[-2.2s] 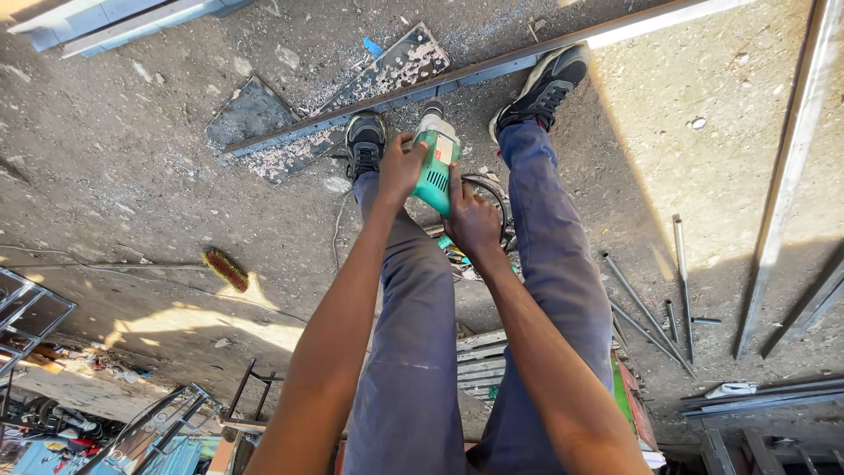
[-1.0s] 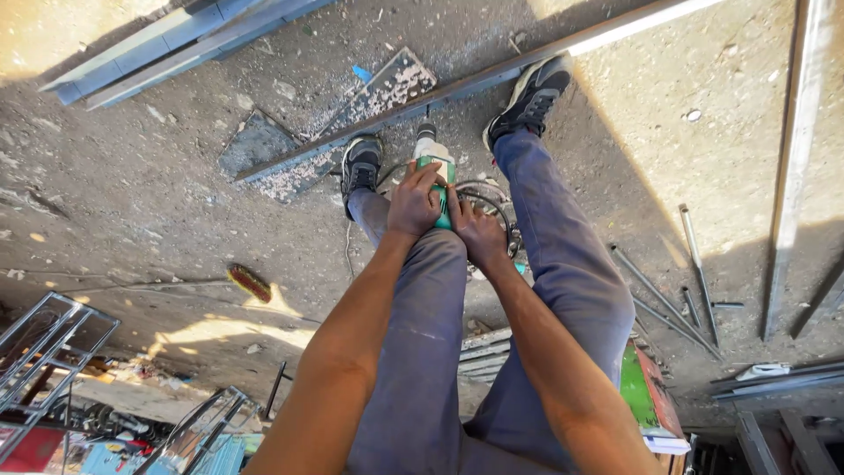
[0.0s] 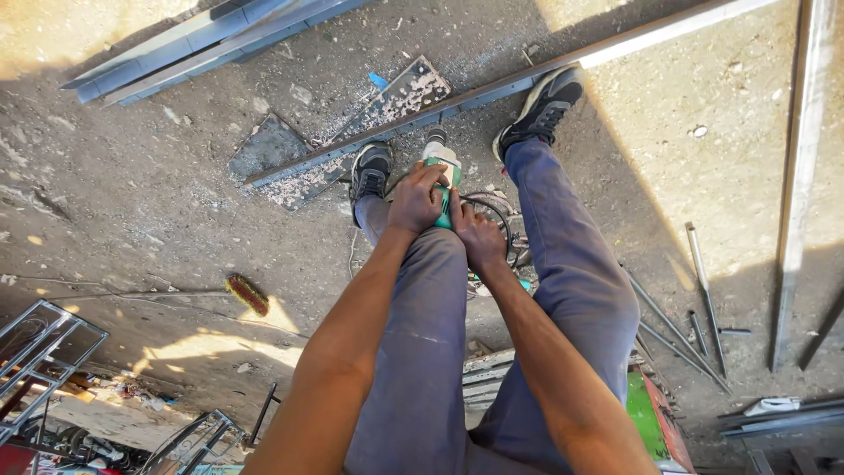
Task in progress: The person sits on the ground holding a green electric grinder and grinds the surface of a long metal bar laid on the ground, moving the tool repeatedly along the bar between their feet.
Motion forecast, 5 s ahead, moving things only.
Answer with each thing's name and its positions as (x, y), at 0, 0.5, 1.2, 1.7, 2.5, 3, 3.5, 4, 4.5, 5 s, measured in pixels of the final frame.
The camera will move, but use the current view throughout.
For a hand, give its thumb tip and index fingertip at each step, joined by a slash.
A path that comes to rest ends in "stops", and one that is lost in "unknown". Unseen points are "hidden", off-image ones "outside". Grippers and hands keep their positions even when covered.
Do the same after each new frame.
left hand: (436, 186)/(447, 185) (434, 189)/(446, 189) (463, 198)/(468, 177) (451, 191)/(459, 170) (438, 181)/(449, 181) (434, 179)/(446, 180) (440, 182)/(450, 182) (438, 180)/(449, 181) (439, 174)/(450, 176) (434, 173)/(445, 173)
right hand: (459, 224)/(454, 191) (456, 225)/(452, 192) (480, 231)/(475, 194) (467, 231)/(459, 188) (454, 232)/(454, 179) (454, 225)/(452, 177) (458, 228)/(456, 178) (458, 225)/(455, 176) stops

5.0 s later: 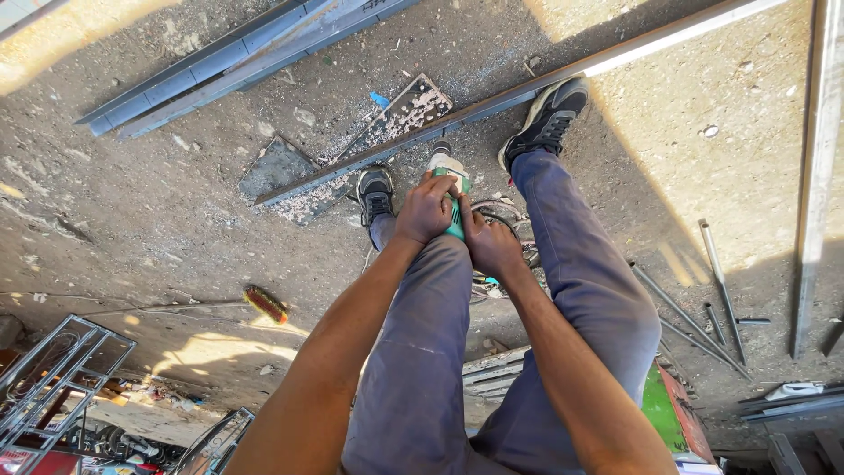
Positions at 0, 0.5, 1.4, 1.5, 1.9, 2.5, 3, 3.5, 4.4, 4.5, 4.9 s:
green electric drill: (450, 186) (448, 187) (451, 186) (451, 186) (452, 188) (446, 192) (479, 245) (487, 221) (511, 185) stops
left hand: (442, 196)/(454, 196) (442, 201)/(453, 202) (446, 198)/(456, 201) (447, 200)/(458, 201) (444, 199)/(453, 201) (433, 190)/(442, 188) (480, 216)/(451, 204) (501, 196)/(480, 188) (511, 178)/(495, 166) (514, 178)/(498, 165) (519, 172)/(504, 161)
right hand: (470, 243)/(462, 196) (467, 245)/(461, 199) (476, 244)/(463, 197) (476, 244)/(465, 197) (477, 240)/(463, 197) (469, 233)/(456, 197) (497, 310)/(507, 256) (500, 289)/(517, 233) (530, 237)/(536, 188) stops

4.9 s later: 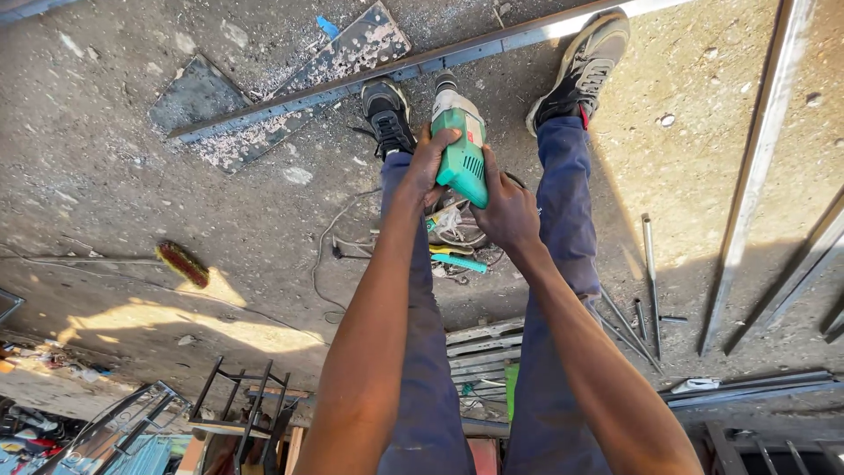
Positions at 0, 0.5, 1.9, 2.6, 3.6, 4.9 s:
green electric drill: (459, 141) (456, 140) (456, 141) (453, 143) (442, 145) (439, 132)
left hand: (469, 131)/(455, 120) (461, 129)/(449, 119) (461, 128)/(448, 119) (458, 132)/(442, 118) (438, 130)/(431, 123) (430, 135)/(432, 137)
right hand: (477, 201)/(488, 145) (475, 200)/(484, 143) (482, 199)/(485, 137) (472, 204)/(481, 146) (457, 206)/(468, 145) unknown

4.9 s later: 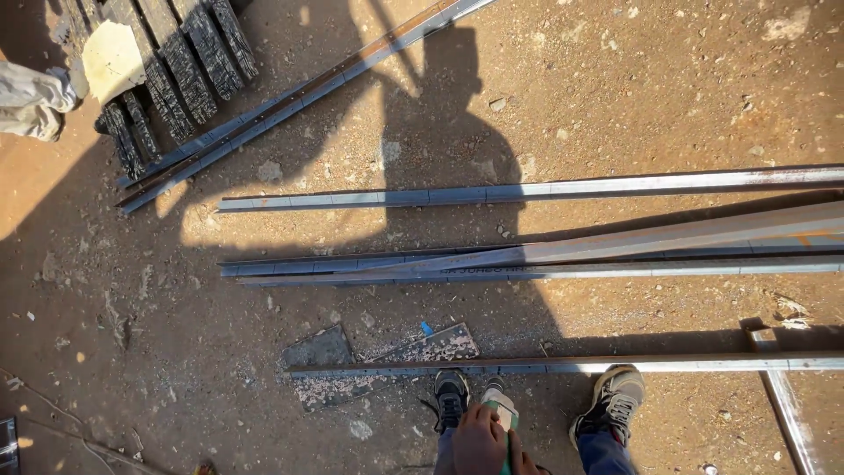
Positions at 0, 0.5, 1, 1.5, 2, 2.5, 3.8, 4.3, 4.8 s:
left hand: (493, 419)/(495, 422) (499, 430)/(498, 428) (501, 432)/(499, 431) (497, 426)/(498, 427) (492, 434)/(496, 434) (503, 439)/(504, 435) (509, 437)/(509, 427) (511, 435)/(510, 428) (510, 436)/(511, 434)

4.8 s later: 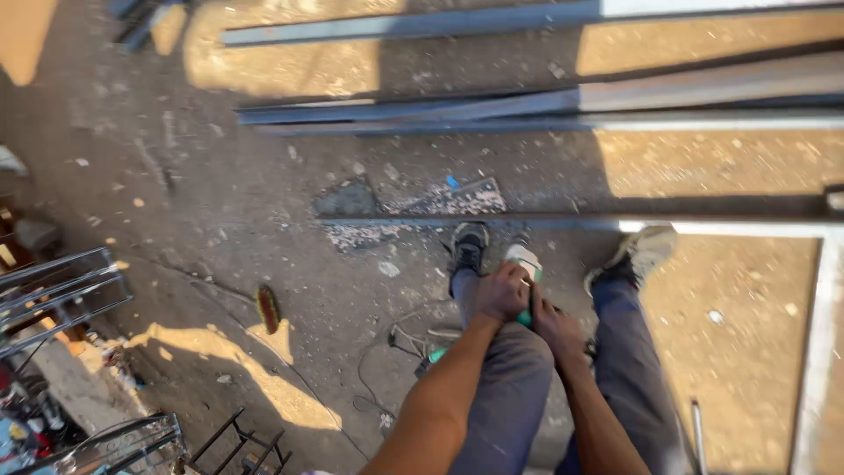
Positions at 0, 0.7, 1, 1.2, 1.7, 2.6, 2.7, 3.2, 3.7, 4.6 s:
left hand: (524, 284)/(525, 282) (521, 277)/(525, 278) (519, 280)/(524, 282) (515, 279)/(521, 280) (511, 274)/(517, 277) (511, 273)/(516, 276) (511, 271)/(516, 275) stops

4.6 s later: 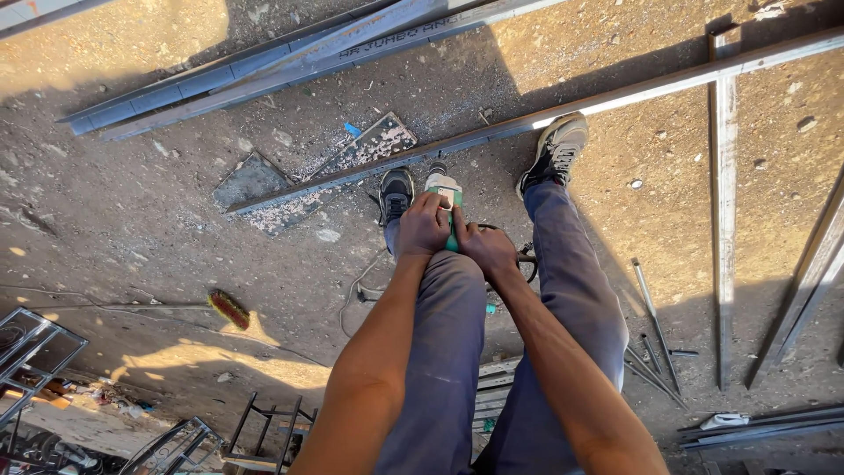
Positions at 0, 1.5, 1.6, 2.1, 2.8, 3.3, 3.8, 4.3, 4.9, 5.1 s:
green electric drill: (444, 203) (445, 204) (444, 206) (437, 206) (474, 217) (476, 214) stops
left hand: (438, 209)/(444, 212) (439, 209)/(444, 212) (436, 210)/(444, 213) (437, 205)/(420, 194) (491, 204)/(467, 191) (488, 201)/(468, 191) (487, 197)/(466, 188) (490, 207)/(456, 189) (475, 212)/(464, 194) (477, 209)/(465, 189)
right hand: (472, 244)/(458, 207) (476, 231)/(453, 207) (474, 231)/(453, 208) (460, 240)/(443, 210) (486, 263)/(496, 223) (483, 256)/(499, 218) (485, 255)/(501, 214) (484, 256)/(495, 214) (489, 259)/(491, 219) (494, 256)/(493, 219)

